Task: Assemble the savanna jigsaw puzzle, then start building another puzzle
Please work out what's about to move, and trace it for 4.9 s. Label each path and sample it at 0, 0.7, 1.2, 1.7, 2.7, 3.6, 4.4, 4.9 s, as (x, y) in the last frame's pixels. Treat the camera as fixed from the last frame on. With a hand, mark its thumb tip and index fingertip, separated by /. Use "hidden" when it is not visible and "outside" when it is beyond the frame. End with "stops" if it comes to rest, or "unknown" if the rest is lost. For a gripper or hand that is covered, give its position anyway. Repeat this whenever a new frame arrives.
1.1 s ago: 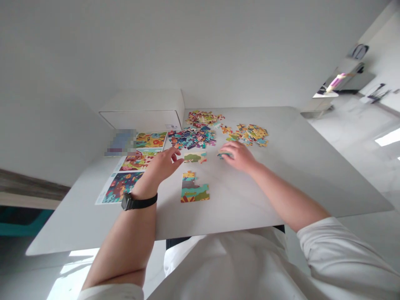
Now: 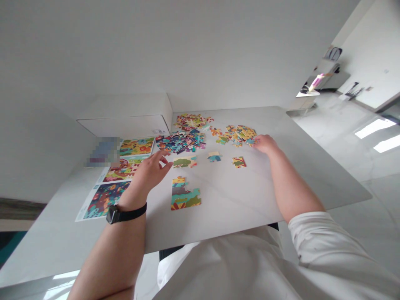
light blue puzzle piece: (251, 142) (255, 143) (253, 145) (258, 148) stops
right hand: (251, 146)/(253, 142) (256, 149)/(257, 142) (255, 142)/(253, 137) (262, 143)/(256, 138) (255, 141)/(248, 139) (255, 141)/(256, 138) (245, 139)/(247, 136) (242, 139)/(245, 134)

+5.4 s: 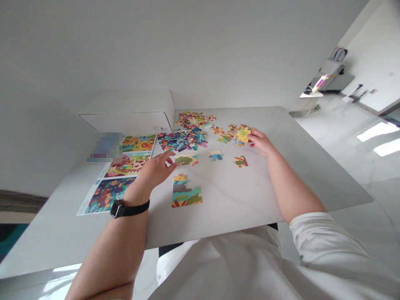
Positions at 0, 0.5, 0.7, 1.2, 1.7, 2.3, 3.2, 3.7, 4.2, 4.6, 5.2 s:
yellow puzzle piece with green marks: (244, 133) (243, 135) (242, 136) (239, 139) (222, 187) (221, 188) (221, 193) stops
left hand: (176, 163)/(175, 156) (177, 164)/(176, 157) (179, 164)/(178, 158) (182, 167)/(183, 160) (188, 169)/(191, 164) (191, 173)/(194, 167) (194, 194)/(192, 188) (191, 173)/(190, 171) (189, 171)/(190, 169) (187, 169)/(189, 168) (188, 167)/(190, 166)
right hand: (244, 135)/(249, 137) (241, 138)/(246, 136) (241, 139)/(246, 135) (240, 141)/(243, 133) (225, 188)/(224, 181) (225, 195)/(219, 187) (223, 198)/(220, 193) (242, 160)/(239, 160) (236, 141)/(233, 138) (223, 141)/(221, 135) (227, 141)/(228, 138)

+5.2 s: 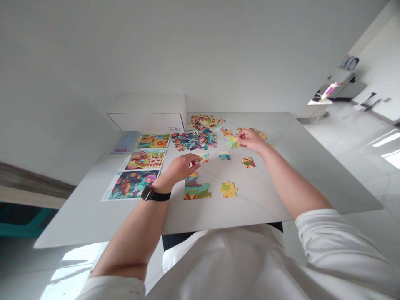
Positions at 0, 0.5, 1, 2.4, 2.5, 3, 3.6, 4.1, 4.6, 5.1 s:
green and yellow puzzle piece: (234, 142) (224, 167) (219, 178) (213, 194) (213, 194) (216, 190) stops
left hand: (199, 164)/(200, 163) (216, 164)/(215, 160) (216, 172)/(212, 171) (211, 188)/(211, 182) (211, 188)/(211, 182) (211, 189)/(210, 184) (210, 189)/(209, 184) (210, 189)/(209, 184) (209, 190)/(209, 185) (209, 173)/(208, 173)
right hand: (235, 142)/(237, 139) (226, 172)/(227, 162) (223, 183)/(221, 164) (221, 195)/(217, 189) (222, 195)/(217, 189) (233, 193)/(225, 184) (230, 193)/(225, 188) (229, 194)/(225, 189) (226, 195)/(222, 190) (226, 184)/(224, 183)

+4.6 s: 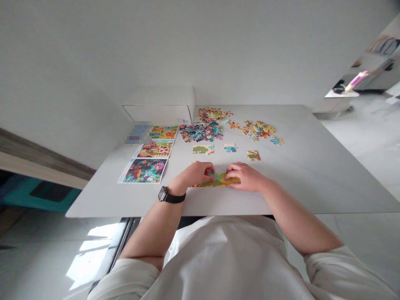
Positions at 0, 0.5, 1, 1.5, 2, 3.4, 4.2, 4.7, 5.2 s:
left hand: (213, 180)/(212, 175) (213, 163)/(212, 163) (205, 153)/(207, 150) (206, 154)/(207, 150) (206, 154)/(208, 150) (208, 157)/(212, 153) stops
right hand: (229, 186)/(225, 181) (230, 175)/(227, 174) (241, 159)/(238, 160) (251, 155)/(249, 154) (252, 138)/(250, 134) (266, 131)/(264, 129) (268, 124)/(265, 120) (266, 127)/(265, 122) (267, 129)/(268, 124)

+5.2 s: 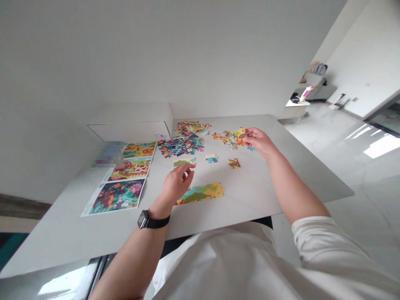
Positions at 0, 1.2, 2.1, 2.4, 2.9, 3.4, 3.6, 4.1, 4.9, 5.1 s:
orange, red and yellow puzzle piece: (240, 133) (233, 153) (235, 151) (233, 155) (234, 155) (233, 154) (234, 153) (236, 152) (237, 173) (238, 173)
left hand: (192, 172)/(195, 169) (193, 174)/(196, 170) (195, 176)/(197, 173) (196, 176)/(198, 173) (196, 178)/(199, 174) (197, 178)/(200, 175) (197, 178)/(200, 176) (197, 178)/(200, 176) (199, 180)/(202, 179) (199, 181)/(202, 180)
right hand: (241, 139)/(242, 134) (232, 160)/(233, 148) (236, 159)/(235, 147) (232, 161)/(232, 149) (233, 161)/(233, 149) (232, 161)/(234, 147) (233, 160)/(234, 147) (238, 159)/(237, 146) (241, 180)/(237, 171) (242, 180)/(237, 170)

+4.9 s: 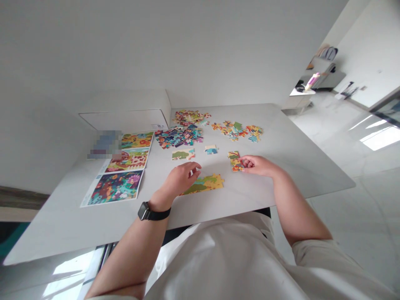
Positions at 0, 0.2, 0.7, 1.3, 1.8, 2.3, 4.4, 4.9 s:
left hand: (198, 172)/(201, 170) (199, 172)/(201, 171) (199, 172)/(201, 171) (199, 172)/(201, 171) (207, 183)/(210, 175) (208, 186)/(211, 178) (197, 169)/(198, 154) (196, 168)/(197, 154)

